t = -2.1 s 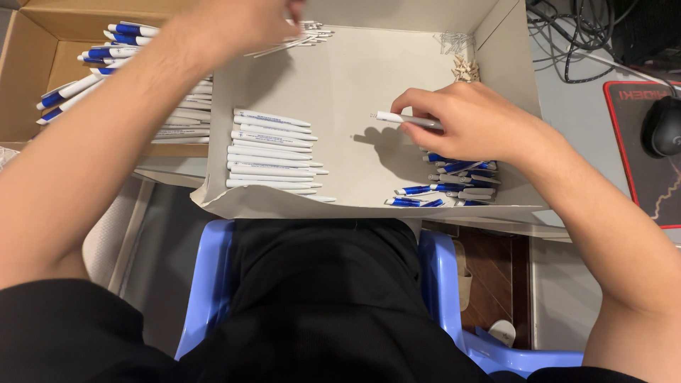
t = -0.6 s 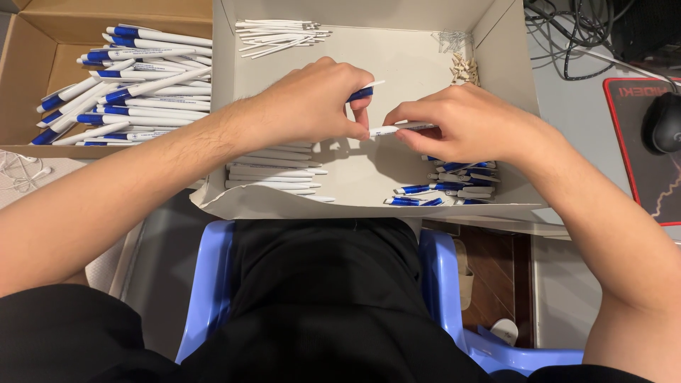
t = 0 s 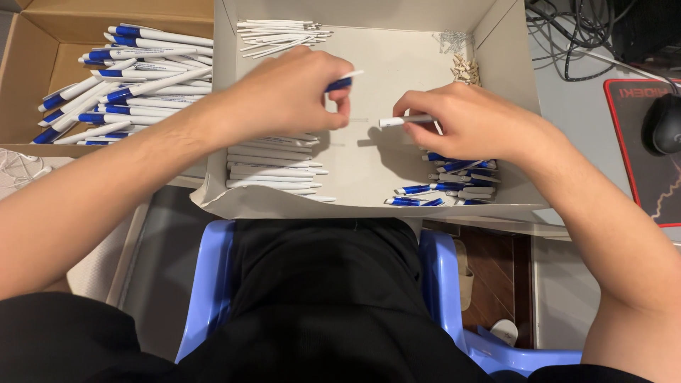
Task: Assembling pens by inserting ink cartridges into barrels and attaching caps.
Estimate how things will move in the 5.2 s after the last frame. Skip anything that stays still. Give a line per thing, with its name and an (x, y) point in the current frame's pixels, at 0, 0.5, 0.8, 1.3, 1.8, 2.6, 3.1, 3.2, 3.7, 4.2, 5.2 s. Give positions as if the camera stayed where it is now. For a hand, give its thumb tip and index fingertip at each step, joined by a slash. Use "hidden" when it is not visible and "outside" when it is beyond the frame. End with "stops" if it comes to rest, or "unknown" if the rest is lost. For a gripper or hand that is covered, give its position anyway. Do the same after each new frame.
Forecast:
white pen barrel: (413, 120) (420, 94) (433, 40) (455, 19) (399, 55) (458, 59) (431, 42) (430, 61) (420, 108) (470, 137) hidden
blue pen cap with white clip: (340, 82) (361, 68) (352, 34) (323, 34) (340, 47) (331, 50) (340, 93) (343, 87) (406, 115) (473, 140) hidden
small metal spring: (358, 120) (349, 101) (343, 89) (333, 67) (345, 73) hidden hidden hidden hidden hidden hidden
left hand: (330, 112)/(322, 106) (358, 108)/(335, 91) (346, 73)/(337, 72) (312, 63)/(300, 64) (347, 83)/(329, 76) (320, 63)/(322, 73) (331, 96)/(363, 119) (348, 100)/(371, 101) (361, 142)/(375, 84) (340, 113)/(338, 101) (230, 98)/(237, 112)
right hand: (413, 128)/(403, 124) (396, 116)/(393, 101) (429, 51)/(430, 55) (458, 31)/(462, 16) (366, 71)/(377, 85) (491, 55)/(490, 62) (430, 51)/(415, 37) (404, 67)/(397, 58) (422, 121)/(416, 116) (479, 147)/(493, 142) (422, 149)/(412, 141)

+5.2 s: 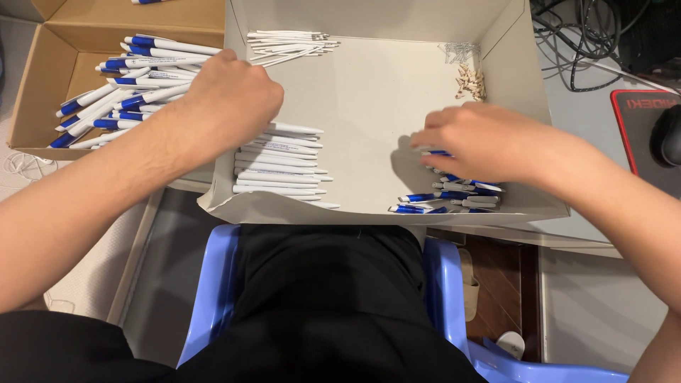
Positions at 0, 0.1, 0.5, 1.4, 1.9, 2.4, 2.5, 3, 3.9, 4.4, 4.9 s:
white pen barrel: hidden hidden hidden hidden hidden (283, 8) (363, 74) (377, 114) (385, 116) (382, 120) (380, 120)
blue pen cap with white clip: hidden hidden hidden hidden hidden hidden hidden (339, 112) (344, 115) stops
left hand: (238, 106)/(245, 119) (229, 108)/(244, 124) (233, 110)/(249, 128) (156, 91)/(159, 90) (140, 89)/(154, 95) (250, 48)/(274, 23) (307, 76)/(321, 64) (341, 126)/(352, 105) (348, 122)/(344, 107) (350, 121)/(341, 135) (350, 121)/(339, 153)
right hand: (426, 158)/(417, 150) (429, 163)/(424, 160) (440, 172)/(448, 173) (442, 151)/(449, 152) (440, 117)/(443, 122) (427, 70)/(421, 44) (401, 97)/(392, 51) (394, 121)/(380, 113) (388, 123)/(395, 128) (391, 122)/(418, 131) (393, 123)/(410, 128)

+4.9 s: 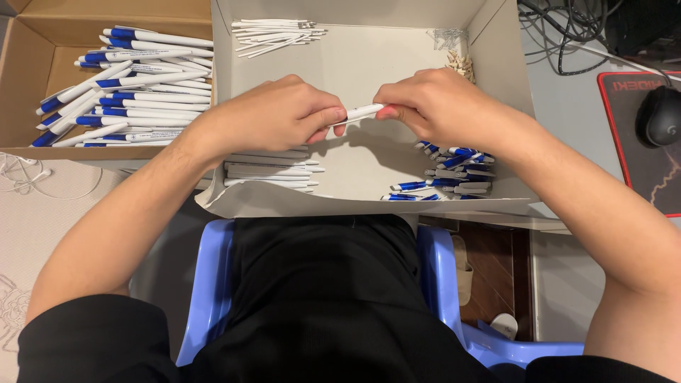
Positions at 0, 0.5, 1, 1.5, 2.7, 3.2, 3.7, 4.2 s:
white pen barrel: (370, 110) (376, 107) (379, 111) (377, 115) (380, 118) (380, 118) (382, 124) (377, 130)
blue pen cap with white clip: (338, 108) (336, 106) (335, 116) (335, 124) (336, 121) (337, 126) (338, 130) (337, 132)
left hand: (340, 111)/(330, 144) (336, 118)/(338, 110) (343, 129)/(340, 114) (339, 138)/(342, 119) (333, 130)/(336, 129) (336, 137)/(339, 126) (333, 139)/(337, 132) (331, 142)/(336, 134)
right hand: (384, 112)/(401, 117) (382, 111)/(393, 123) (387, 114)/(386, 120) (389, 121)/(387, 123) (388, 125)/(385, 122) (383, 124)/(382, 117) (387, 132)/(387, 127) (384, 132)/(387, 133)

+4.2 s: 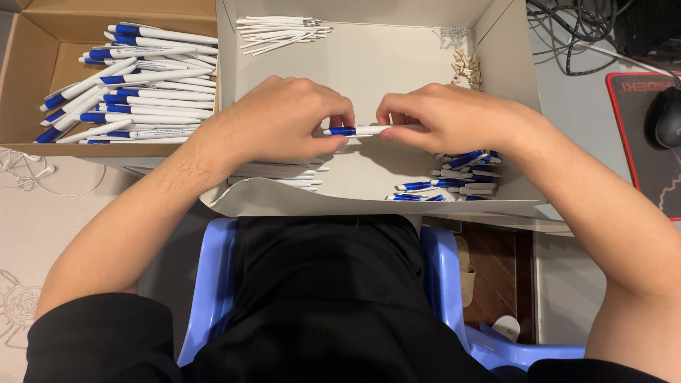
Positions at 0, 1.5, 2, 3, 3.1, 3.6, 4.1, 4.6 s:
white pen barrel: (383, 130) (387, 128) (377, 123) (384, 110) (383, 110) (394, 103) (391, 106) (415, 85)
blue pen cap with white clip: (342, 131) (344, 132) (342, 123) (343, 110) (342, 110) (339, 87) (338, 105) (287, 82)
left hand: (336, 141)/(341, 134) (338, 141)/(343, 135) (338, 126)/(340, 133) (351, 113)/(317, 131) (355, 111)/(317, 133) (339, 94)/(335, 91) (348, 114)/(347, 113) (308, 90)/(308, 91)
right hand: (389, 132)/(392, 133) (391, 131)/(393, 133) (394, 125)/(392, 127) (387, 120)/(383, 119) (388, 117)/(384, 118) (391, 111)/(394, 103) (387, 118)/(388, 110) (416, 95)/(403, 80)

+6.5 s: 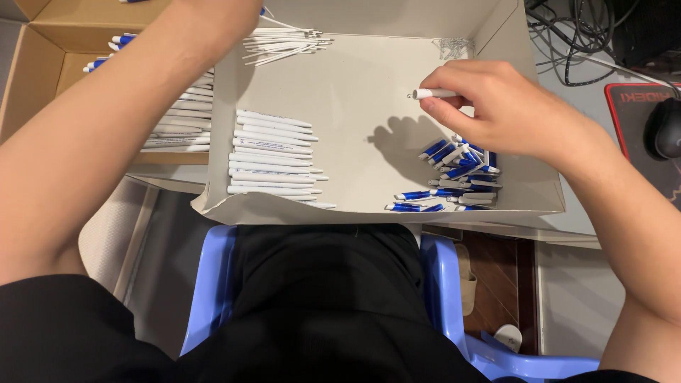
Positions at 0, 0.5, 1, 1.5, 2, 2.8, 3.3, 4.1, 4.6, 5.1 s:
white pen barrel: (438, 94) (427, 97) (418, 100) (412, 102) (288, 115) (274, 120) stops
blue pen cap with white clip: hidden (358, 74) (360, 81) (320, 54) (290, 29) (276, 26) (332, 34) (342, 94) (348, 87) (367, 80)
small metal spring: (410, 95) (402, 100) (393, 102) (354, 83) (335, 50) (327, 44) (372, 56) hidden hidden hidden
right hand: (427, 104)/(426, 102) (426, 105)/(417, 96) (419, 106)/(409, 96) (432, 115)/(397, 95) (299, 126)/(298, 127) (358, 39)/(351, 58) (381, 55)/(377, 64) (456, 33)/(467, 19) (387, 82)/(358, 85) (373, 109)/(358, 103)

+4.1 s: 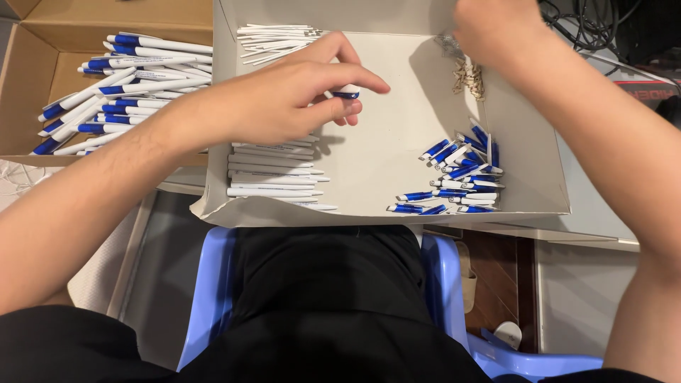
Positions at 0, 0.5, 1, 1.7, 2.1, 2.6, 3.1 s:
blue pen cap with white clip: (346, 93) (352, 85) (372, 79) (329, 40) (316, 59) (322, 66) (372, 112)
left hand: (355, 102)/(387, 97) (358, 100)/(349, 84) (373, 84)/(378, 75) (307, 44)/(342, 31) (295, 59)/(306, 57) (311, 71)/(308, 63) (370, 130)/(356, 117)
right hand: (460, 28)/(471, 14) (392, 80)/(362, 83) (378, 107)/(362, 102) (471, 65)/(466, 76) (505, 69)/(492, 77) (438, 77)/(445, 77) (379, 124)/(376, 115)

